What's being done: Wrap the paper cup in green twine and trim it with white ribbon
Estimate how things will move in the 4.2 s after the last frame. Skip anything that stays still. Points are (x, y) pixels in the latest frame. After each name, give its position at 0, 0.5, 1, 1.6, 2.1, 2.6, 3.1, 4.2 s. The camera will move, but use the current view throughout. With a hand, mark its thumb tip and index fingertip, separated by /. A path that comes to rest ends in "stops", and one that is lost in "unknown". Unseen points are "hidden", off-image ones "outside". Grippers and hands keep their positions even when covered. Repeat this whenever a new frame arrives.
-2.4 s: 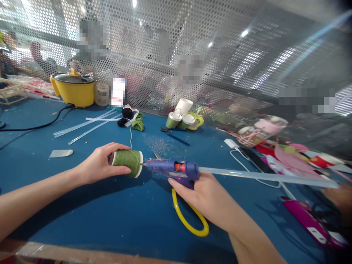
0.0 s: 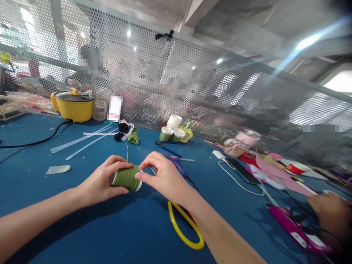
paper cup wrapped in green twine: (128, 177) (127, 176) (129, 184) (131, 190) (132, 190) (132, 188) (132, 189) (127, 181)
left hand: (127, 188)/(132, 167) (128, 186)/(131, 158) (131, 194)/(133, 171) (130, 205)/(138, 176) (129, 202)/(140, 178) (129, 203)/(138, 175) (129, 203)/(138, 177) (129, 193)/(134, 164)
right hand: (136, 173)/(140, 171) (139, 167)/(142, 169) (141, 164)/(140, 156) (142, 167)/(142, 161) (141, 169)/(142, 163) (139, 170)/(140, 165) (139, 171)/(140, 166) (148, 167)/(143, 173)

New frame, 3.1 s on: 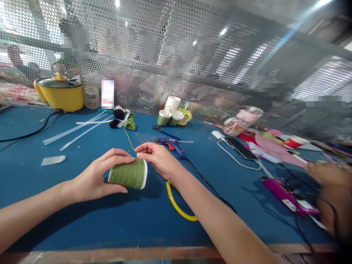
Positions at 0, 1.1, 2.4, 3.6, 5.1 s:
paper cup wrapped in green twine: (129, 173) (124, 166) (124, 167) (120, 163) (121, 166)
blue hot glue gun: (170, 143) (170, 143) (170, 143) (163, 163) (165, 162)
left hand: (127, 187)/(134, 161) (126, 177)/(130, 149) (126, 177)/(132, 154) (123, 170)/(127, 152) (122, 175)/(128, 153)
right hand: (136, 156)/(136, 151) (144, 150)/(140, 157) (176, 151)/(174, 150) (160, 172)/(158, 171) (161, 172)/(162, 177)

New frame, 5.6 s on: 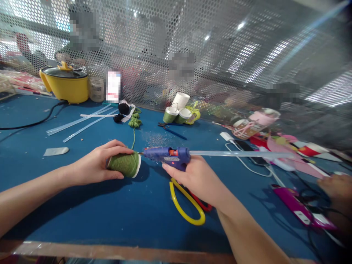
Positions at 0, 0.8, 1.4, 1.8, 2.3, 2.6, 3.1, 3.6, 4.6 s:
blue hot glue gun: (169, 155) (172, 157) (172, 161) (172, 165) (171, 169) (172, 164) (168, 154) (169, 156) (171, 162)
right hand: (164, 163)/(169, 171) (166, 165)/(166, 168) (167, 170)/(173, 180) (167, 174)/(170, 181) (167, 178)/(167, 184) (167, 172)/(171, 182) (164, 161)/(167, 168) (166, 164)/(169, 172) (167, 172)/(169, 178)

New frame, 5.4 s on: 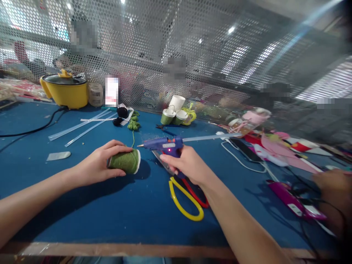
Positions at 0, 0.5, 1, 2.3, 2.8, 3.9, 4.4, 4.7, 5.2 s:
paper cup wrapped in green twine: (125, 161) (125, 156) (130, 166) (132, 173) (133, 172) (133, 170) (129, 161) (129, 159) (128, 162)
blue hot glue gun: (167, 145) (170, 138) (172, 142) stops
left hand: (126, 170)/(133, 150) (125, 165)/(132, 146) (126, 174)/(136, 152) (128, 186)/(133, 161) (130, 185)/(134, 160) (129, 185)/(133, 157) (128, 173)/(130, 150) (128, 170)/(129, 148) (130, 167)/(131, 147)
right hand: (160, 155)/(167, 162) (168, 137)/(174, 148) unknown

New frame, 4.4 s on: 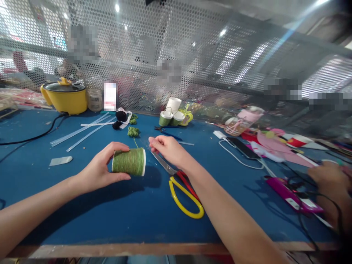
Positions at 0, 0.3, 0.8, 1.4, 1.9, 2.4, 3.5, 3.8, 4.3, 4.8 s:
paper cup wrapped in green twine: (129, 162) (129, 160) (128, 163) (131, 176) (129, 168) (128, 163) (123, 156) stops
blue hot glue gun: (169, 142) (169, 142) (169, 142) (169, 142) (169, 142) (168, 144) (162, 154) (160, 155) (159, 158) (161, 156)
left hand: (129, 174)/(129, 152) (128, 172)/(129, 150) (130, 168)/(131, 149) (131, 186)/(139, 158) (132, 178)/(135, 157) (129, 173)/(132, 152) (126, 163)/(124, 146) (126, 164)/(125, 147) stops
right hand: (146, 139)/(150, 150) (142, 154)/(144, 160) (143, 163)/(144, 170) (139, 133)/(127, 150) (174, 139)/(174, 144) (173, 149)/(173, 148) (162, 164)/(162, 168) stops

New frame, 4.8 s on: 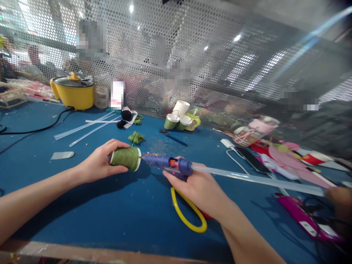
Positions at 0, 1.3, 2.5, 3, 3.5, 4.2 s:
paper cup wrapped in green twine: (126, 158) (130, 163) (126, 159) (128, 162) (129, 165) (127, 162)
blue hot glue gun: (169, 164) (176, 158) (172, 165) (174, 161) (172, 159) (172, 163)
left hand: (128, 167)/(130, 148) (125, 169)/(135, 157) (129, 168)/(129, 149) (128, 171)/(131, 151) (128, 174)/(135, 156) (130, 169)/(130, 151)

